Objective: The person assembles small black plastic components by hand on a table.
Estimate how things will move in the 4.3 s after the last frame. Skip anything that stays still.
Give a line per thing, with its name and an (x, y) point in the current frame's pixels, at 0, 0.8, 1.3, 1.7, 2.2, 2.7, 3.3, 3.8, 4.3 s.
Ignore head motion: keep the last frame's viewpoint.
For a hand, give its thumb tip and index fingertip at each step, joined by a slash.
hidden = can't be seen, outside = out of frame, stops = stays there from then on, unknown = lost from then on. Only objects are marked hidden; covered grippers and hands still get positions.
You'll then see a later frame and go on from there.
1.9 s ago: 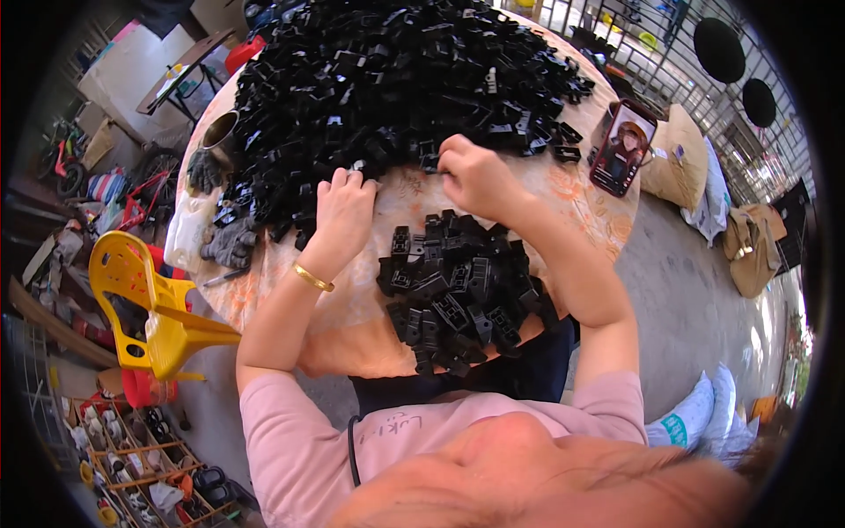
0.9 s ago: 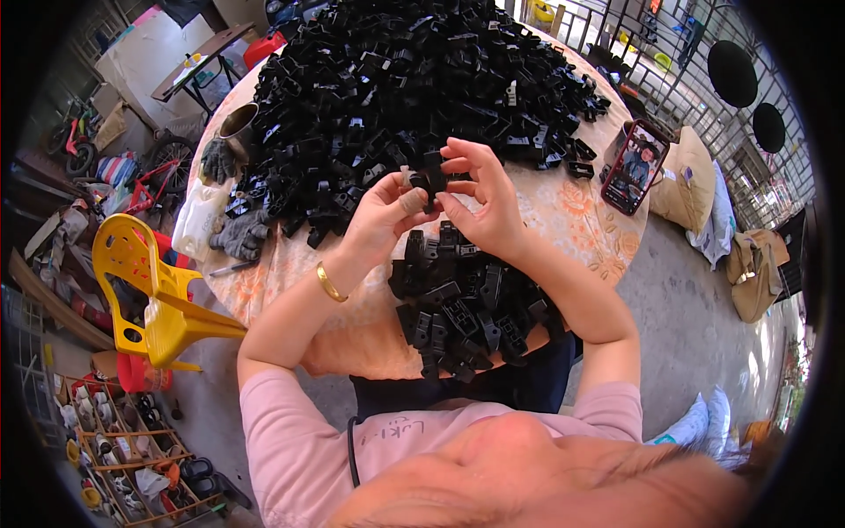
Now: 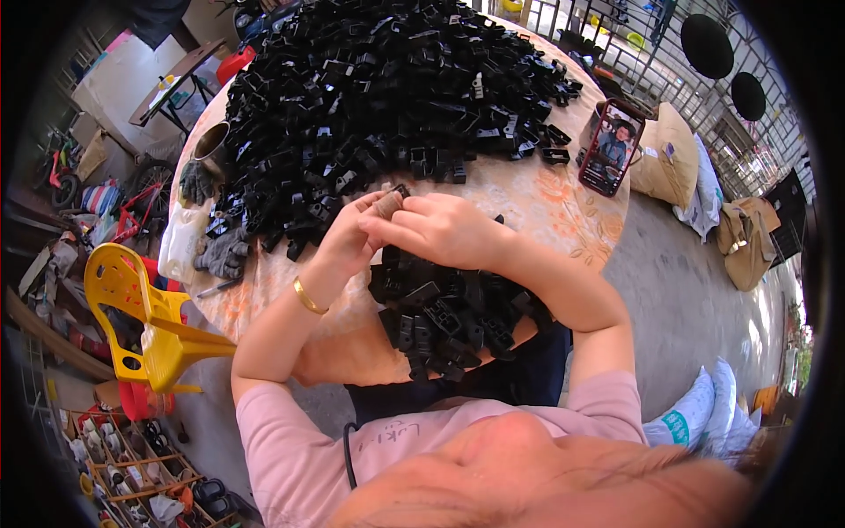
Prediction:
black plastic housing: hidden hidden hidden hidden hidden (440, 168) (410, 187) (403, 183) (401, 189)
black plastic insert: hidden hidden hidden hidden hidden (339, 188) (393, 189) stops
left hand: (386, 197)/(397, 193) (391, 194)/(394, 178) (392, 195)/(387, 178) (380, 191)/(382, 174) (442, 268)/(450, 250) (336, 219)/(346, 196) (399, 203)/(400, 181) (393, 199)/(387, 175) (395, 203)/(391, 178)
right hand: (410, 239)/(377, 225) (411, 196)/(407, 169) (415, 201)/(409, 171) (404, 213)/(399, 176) (458, 152)/(446, 133) (440, 186)/(434, 152) (407, 212)/(399, 167) (417, 172)/(411, 173) (416, 187)/(418, 183)

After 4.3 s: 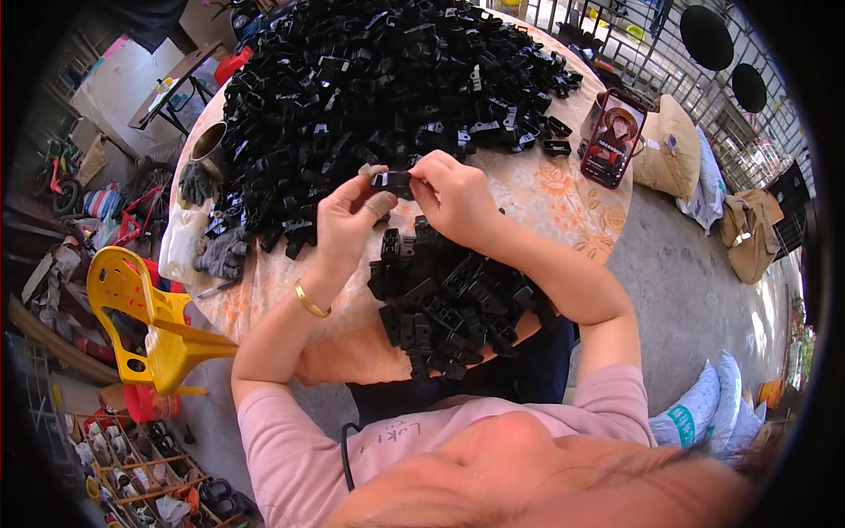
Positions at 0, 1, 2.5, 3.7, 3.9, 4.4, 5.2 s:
black plastic insert: (384, 181) (391, 181) (389, 200) (383, 185) hidden hidden hidden
black plastic clip: hidden hidden hidden hidden hidden (441, 179) (387, 187)
left hand: (392, 198)/(388, 173) (404, 202)/(398, 172) (381, 185)/(388, 186) (391, 201)/(397, 178) (453, 304)/(475, 258) (356, 170)/(359, 146) (405, 199)/(389, 179)
right hand: (414, 181)/(416, 178) (419, 189)/(423, 179) (416, 195)/(401, 185) (411, 197)/(402, 180) (462, 136)/(451, 127) (449, 190)/(449, 172) (408, 192)/(408, 175)

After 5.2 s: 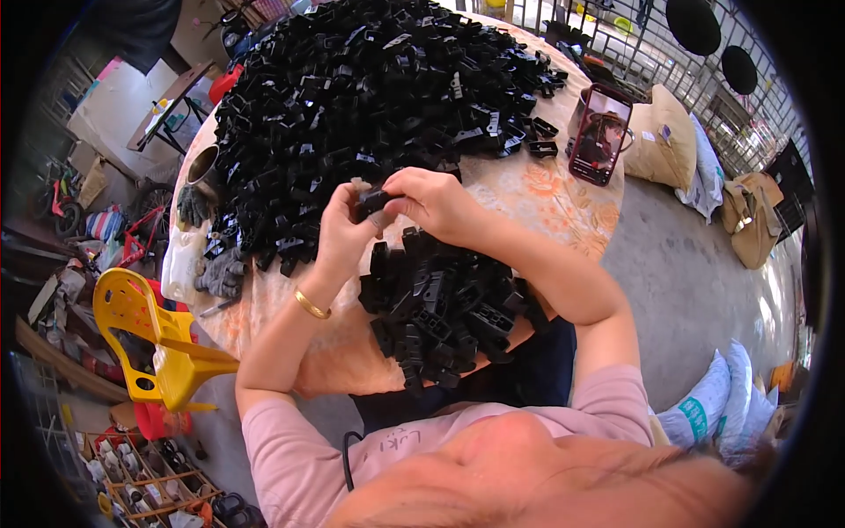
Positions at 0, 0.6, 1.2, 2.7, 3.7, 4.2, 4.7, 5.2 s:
black plastic clip: (374, 202) (376, 206) (373, 204) (383, 217) (405, 238) hidden hidden hidden
black plastic clip: hidden hidden hidden hidden hidden (440, 158) (382, 165) (383, 183)
left hand: (392, 212)/(376, 193) (382, 222)/(354, 167) (373, 217)/(362, 177) (367, 201)/(383, 198) (412, 251)/(416, 228) (375, 167)/(379, 148) (375, 182)/(363, 173) (373, 196)/(376, 176)
right hand: (394, 205)/(393, 189) (393, 215)/(387, 189) (390, 216)/(385, 193) (399, 223)/(370, 197) (445, 149)/(458, 141) (439, 171)/(436, 142) (405, 171)/(397, 147) (396, 196)/(389, 168)

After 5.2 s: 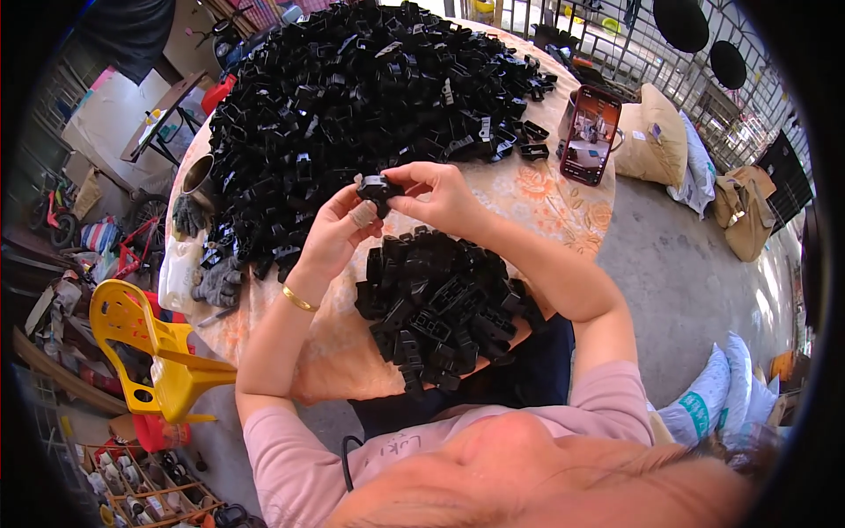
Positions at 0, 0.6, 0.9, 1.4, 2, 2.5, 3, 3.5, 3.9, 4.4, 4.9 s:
black plastic clip: (378, 190) (379, 199) (401, 227) (435, 280) (435, 280) (435, 280) (435, 280) (435, 280) hidden hidden hidden
black plastic clip: hidden hidden hidden (422, 171) (376, 184) (379, 189) (378, 195) (379, 200) (400, 257) hidden hidden
black plastic clip: hidden hidden hidden hidden hidden hidden hidden hidden (391, 174) (387, 184) (375, 187)
left hand: (368, 204)/(371, 184) (375, 206)/(371, 182) (405, 248)/(404, 207) (354, 202)/(357, 181) (356, 190)/(361, 173) (373, 203)/(375, 187) (376, 208)/(371, 185) (384, 211)/(382, 186) (419, 267)/(423, 233) (367, 202)/(366, 186) (351, 187)/(363, 177)
right hand: (391, 202)/(383, 175) (387, 213)/(381, 175) (425, 155)/(422, 133) (422, 187)/(419, 173) (396, 188)/(390, 161) (390, 203)/(385, 175) (392, 208)/(382, 177) (392, 210)/(388, 150) (417, 171)/(396, 160) (403, 183)/(397, 165) (394, 198)/(382, 173)

